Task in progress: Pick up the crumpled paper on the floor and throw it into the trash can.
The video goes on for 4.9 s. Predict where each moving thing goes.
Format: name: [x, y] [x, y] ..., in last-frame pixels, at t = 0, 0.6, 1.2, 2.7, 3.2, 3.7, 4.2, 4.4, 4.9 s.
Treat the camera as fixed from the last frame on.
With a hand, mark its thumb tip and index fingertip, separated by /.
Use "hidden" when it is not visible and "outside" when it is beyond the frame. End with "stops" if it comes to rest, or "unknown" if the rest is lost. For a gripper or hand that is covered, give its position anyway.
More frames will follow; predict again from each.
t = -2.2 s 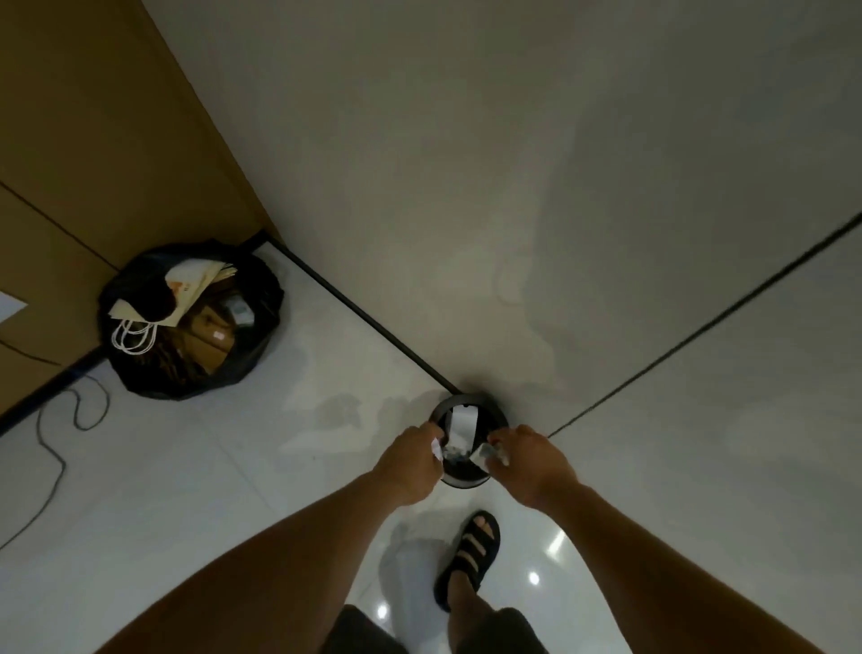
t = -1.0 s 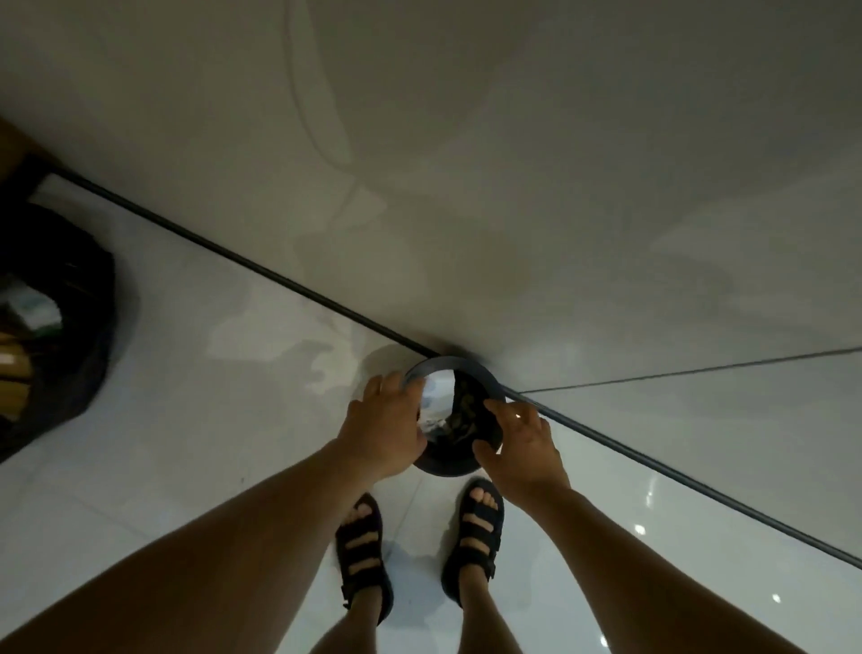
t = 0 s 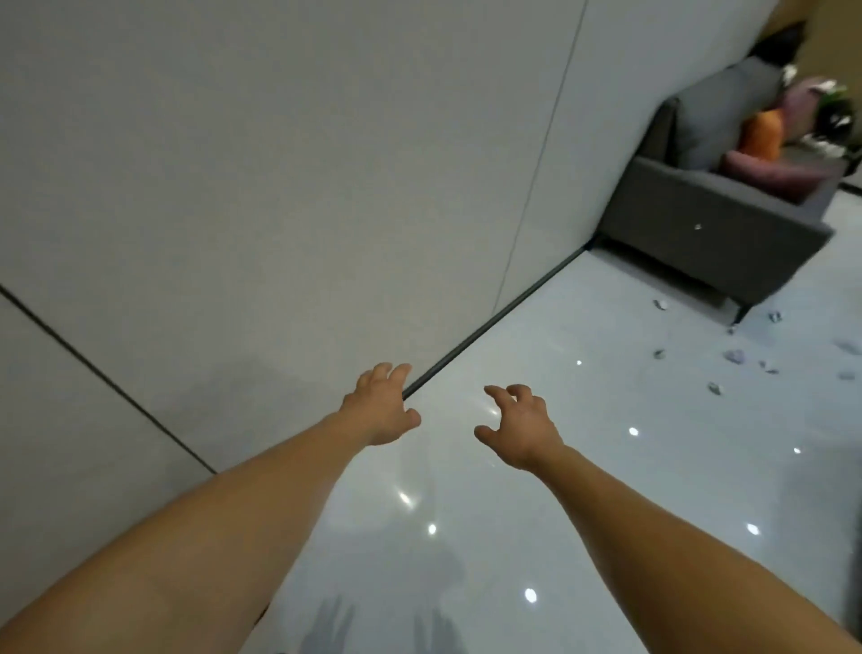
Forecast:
crushed white paper cup with blue stripe: [715, 388] [715, 388] [715, 388] [715, 388] [715, 388] [718, 390] [682, 342] [649, 345] [642, 328]
green crumpled paper: [660, 353] [660, 353] [660, 353] [660, 353] [660, 353] [660, 353] [660, 353] [660, 353] [676, 344]
left hand: [416, 410]/[404, 361] [660, 357]/[658, 313] [756, 294]/[758, 263] [834, 243]/[820, 235] [750, 330]/[736, 326] [705, 373]/[694, 371] [689, 343]/[685, 344] [657, 345]/[649, 344] [649, 328]/[641, 326]
right hand: [478, 424]/[489, 382] [731, 387]/[758, 354] [817, 330]/[848, 312] outside [768, 351]/[772, 349] [720, 392]/[721, 388] [689, 349]/[687, 340] [672, 355]/[672, 343] [676, 344]/[673, 337]

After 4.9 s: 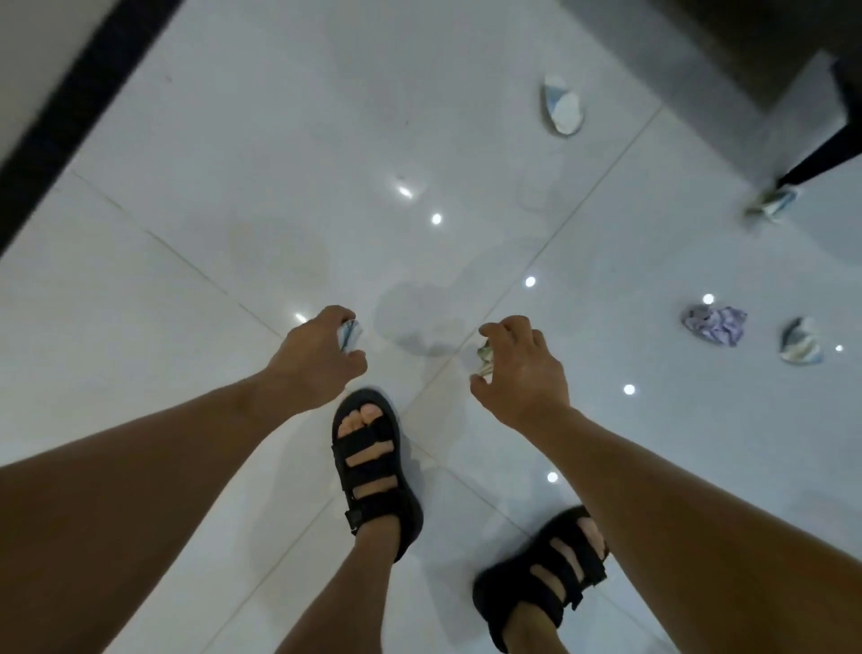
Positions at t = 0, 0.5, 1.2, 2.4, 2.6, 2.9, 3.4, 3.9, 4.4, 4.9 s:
crushed white paper cup with blue stripe: [349, 334] hidden hidden hidden hidden hidden hidden outside outside hidden
green crumpled paper: [485, 359] hidden hidden hidden hidden hidden hidden outside hidden hidden

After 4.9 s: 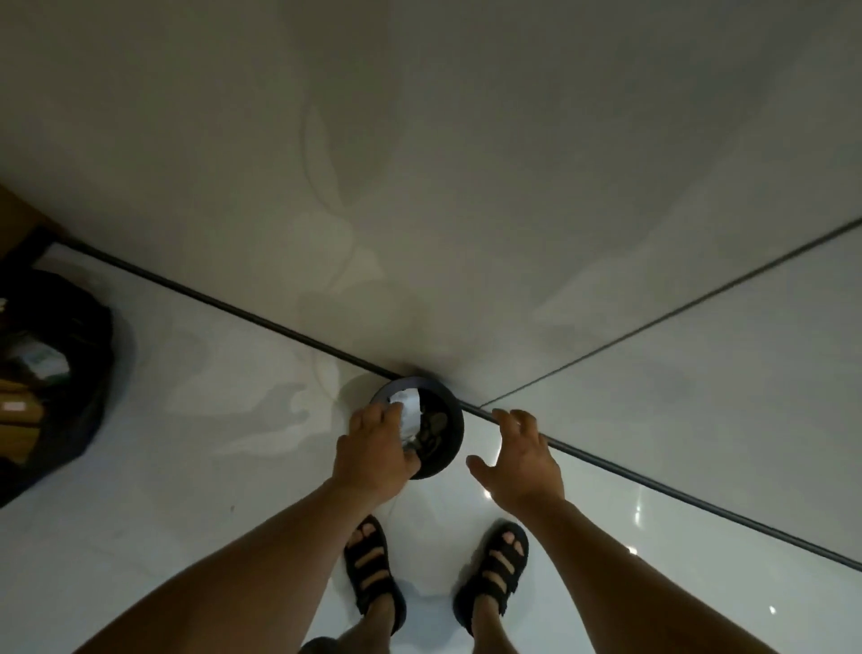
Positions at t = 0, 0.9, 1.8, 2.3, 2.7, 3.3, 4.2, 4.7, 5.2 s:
left hand: [414, 448]/[399, 399] outside unknown
right hand: [465, 453]/[496, 405] outside unknown

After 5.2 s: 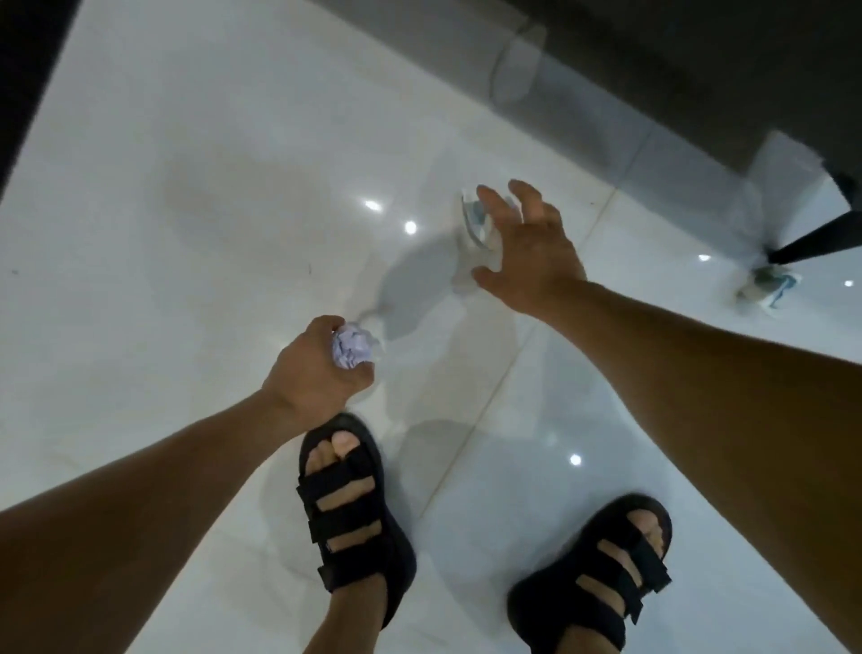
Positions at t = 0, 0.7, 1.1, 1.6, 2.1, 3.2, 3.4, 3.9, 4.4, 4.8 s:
purple crumpled paper ball: [353, 345] [254, 310] hidden hidden hidden hidden hidden hidden hidden hidden
flattened blue-and-white paper cup: [477, 216] [418, 305] hidden hidden hidden hidden hidden hidden hidden hidden
left hand: [374, 365]/[352, 333] [264, 364]/[213, 345] unknown
right hand: [472, 270]/[484, 188] [400, 332]/[413, 196] unknown

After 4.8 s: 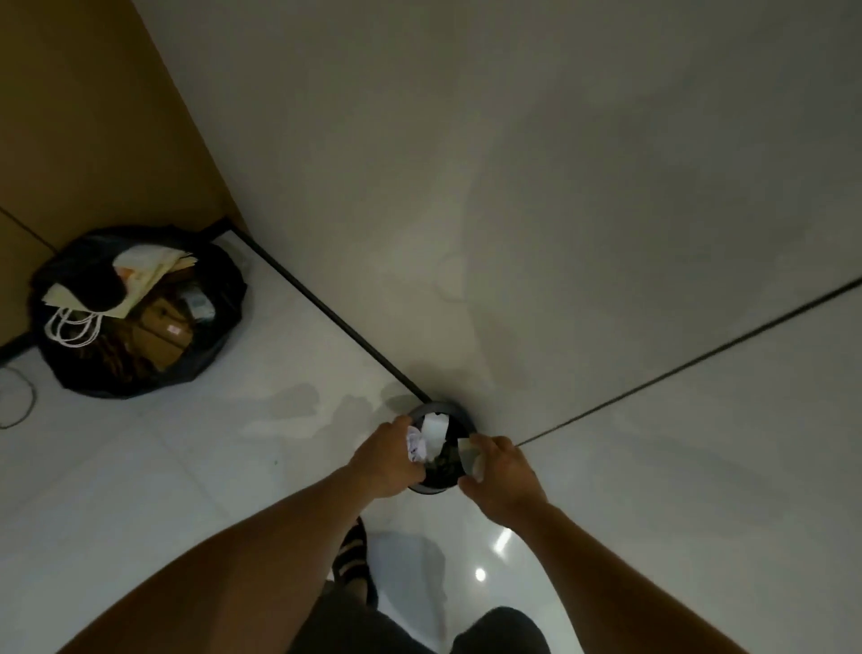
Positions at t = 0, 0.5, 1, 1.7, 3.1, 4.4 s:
flattened blue-and-white paper cup: [471, 458] [452, 449] hidden hidden hidden hidden
left hand: [424, 468]/[412, 428] [432, 456]/[426, 430] [415, 449]/[403, 415] [549, 516]/[571, 454] unknown
right hand: [460, 477]/[472, 435] [445, 459]/[456, 436] [460, 474]/[477, 448] [572, 571]/[627, 542] unknown

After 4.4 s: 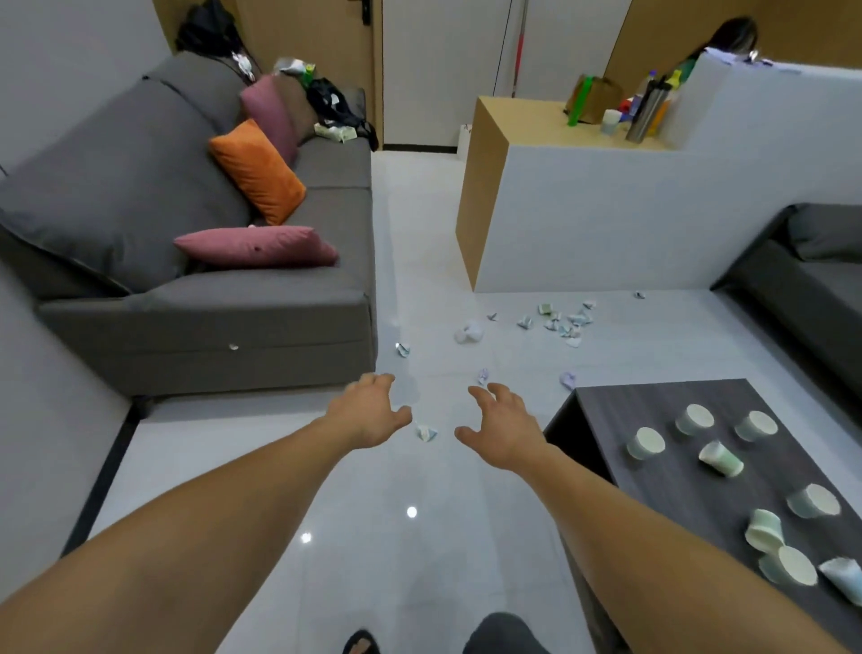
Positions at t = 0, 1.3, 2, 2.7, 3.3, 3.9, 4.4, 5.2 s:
blue-and-cream crumpled paper: [426, 433] [426, 433] [361, 430] [375, 425] [360, 375] outside outside hidden
small blue-and-white crumpled paper: [373, 410] [373, 410] [373, 410] [385, 379] [399, 337] [270, 500] outside hidden
left hand: [409, 408]/[388, 373] [405, 439]/[392, 438] [368, 419]/[359, 415] [379, 412]/[372, 405] [365, 360]/[348, 353] outside outside unknown
right hand: [457, 427]/[474, 385] [424, 440]/[430, 426] [380, 419]/[377, 397] [399, 410]/[395, 400] [398, 342]/[384, 327] [283, 517]/[231, 503] outside unknown

